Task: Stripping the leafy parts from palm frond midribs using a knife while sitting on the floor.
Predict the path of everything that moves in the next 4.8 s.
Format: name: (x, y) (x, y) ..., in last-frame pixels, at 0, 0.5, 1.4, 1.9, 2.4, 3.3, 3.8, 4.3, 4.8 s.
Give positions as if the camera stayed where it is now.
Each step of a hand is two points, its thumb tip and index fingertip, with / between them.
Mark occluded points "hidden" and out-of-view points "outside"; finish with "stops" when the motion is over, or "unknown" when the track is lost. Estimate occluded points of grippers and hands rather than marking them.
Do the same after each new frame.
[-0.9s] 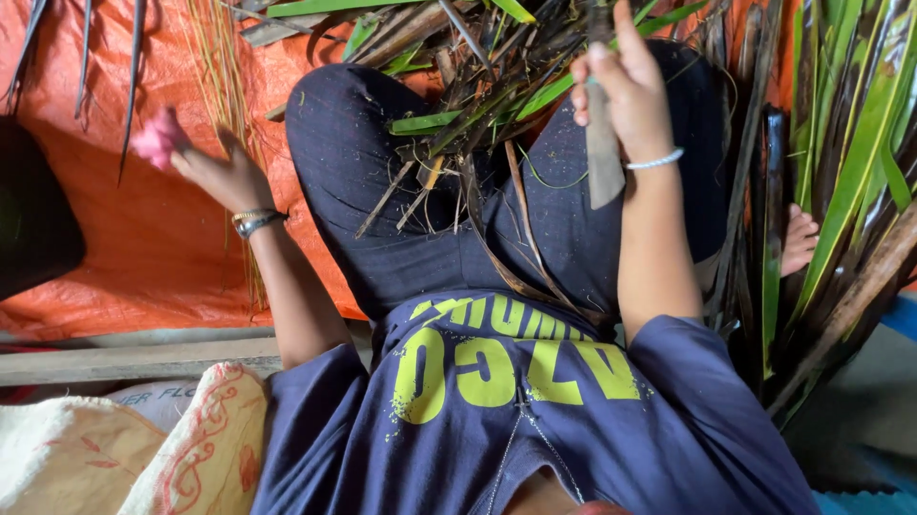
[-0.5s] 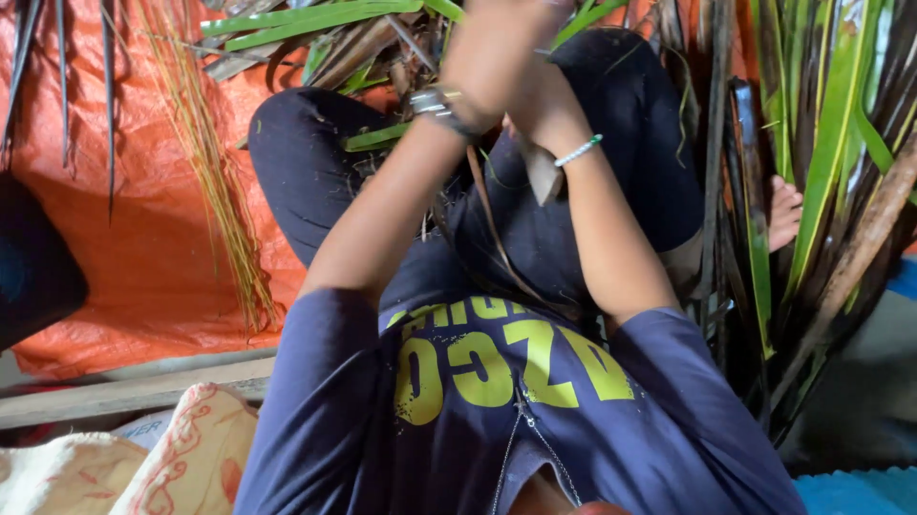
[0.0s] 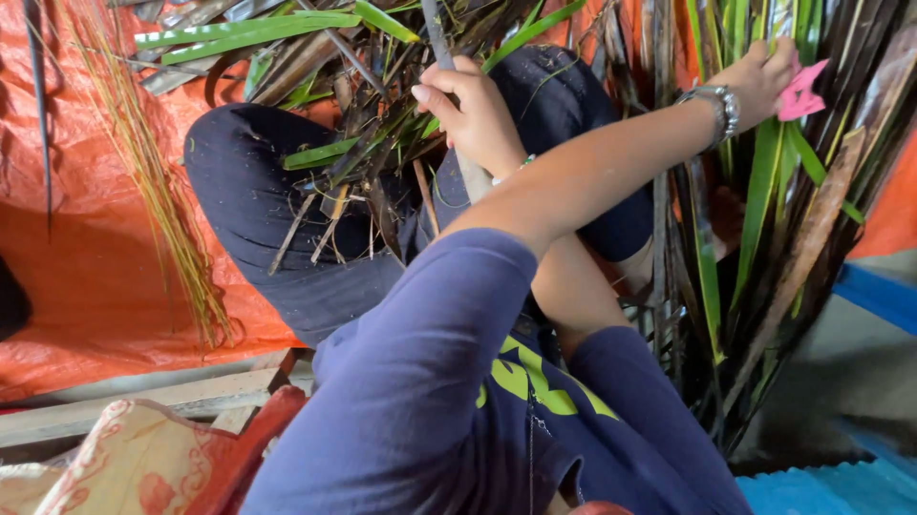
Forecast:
curved knife with wooden handle: (446, 69) (450, 65) (446, 65) (446, 69) (436, 45) (441, 175) (389, 219) (370, 244) (360, 257)
green and brown palm leaflet: (764, 157) (764, 157) (764, 157) (731, 147) (779, 146) (396, 70) (413, 111) (428, 134) (422, 136)
left hand: (729, 100)/(785, 79) (690, 91)/(763, 91) (691, 78)/(739, 82) (685, 97)/(729, 82) (756, 79)/(791, 62) (362, 169)/(330, 137) (357, 213)/(376, 226) (364, 228)/(367, 205) (367, 265)/(376, 252)
right hand: (416, 86)/(416, 108) (430, 95)/(419, 64) (426, 99)/(416, 72) (425, 103)/(415, 74) (427, 102)/(431, 36) (457, 204)/(443, 141) (404, 234)/(382, 189) (396, 255)/(358, 237) (414, 286)/(372, 271)

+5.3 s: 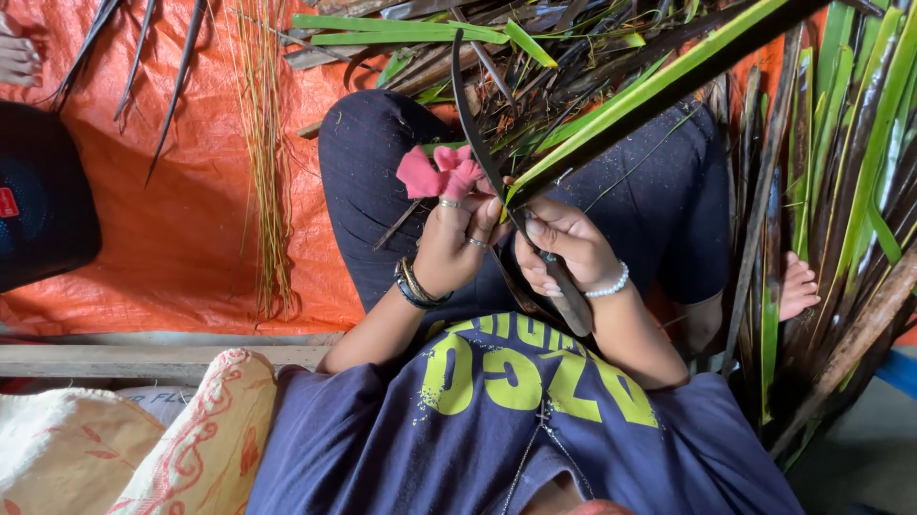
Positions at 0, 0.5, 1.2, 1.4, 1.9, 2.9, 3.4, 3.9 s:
curved knife with wooden handle: (499, 189) (484, 186) (630, 131) (699, 118) (784, 115) (888, 123) hidden hidden
green and brown palm leaflet: (645, 89) (645, 86) (665, 91) (659, 105) (674, 73) (648, 284) (609, 248) (506, 43)
thin yellow-green palm midrib: hidden hidden (536, 164) (528, 140) (428, 112) (74, 42) (655, 91) hidden
left hand: (495, 204)/(487, 165) (484, 225)/(500, 217) (484, 225)/(480, 195) (425, 192)/(425, 181) (291, 151)/(307, 139) (79, 154)/(86, 142) (528, 249)/(504, 171) (496, 121)/(464, 113)
right hand: (531, 223)/(501, 194) (527, 235)/(512, 249) (637, 149)/(625, 126) (700, 116)/(705, 74) (817, 74)/(843, 24) outside outside/(910, 49) unknown

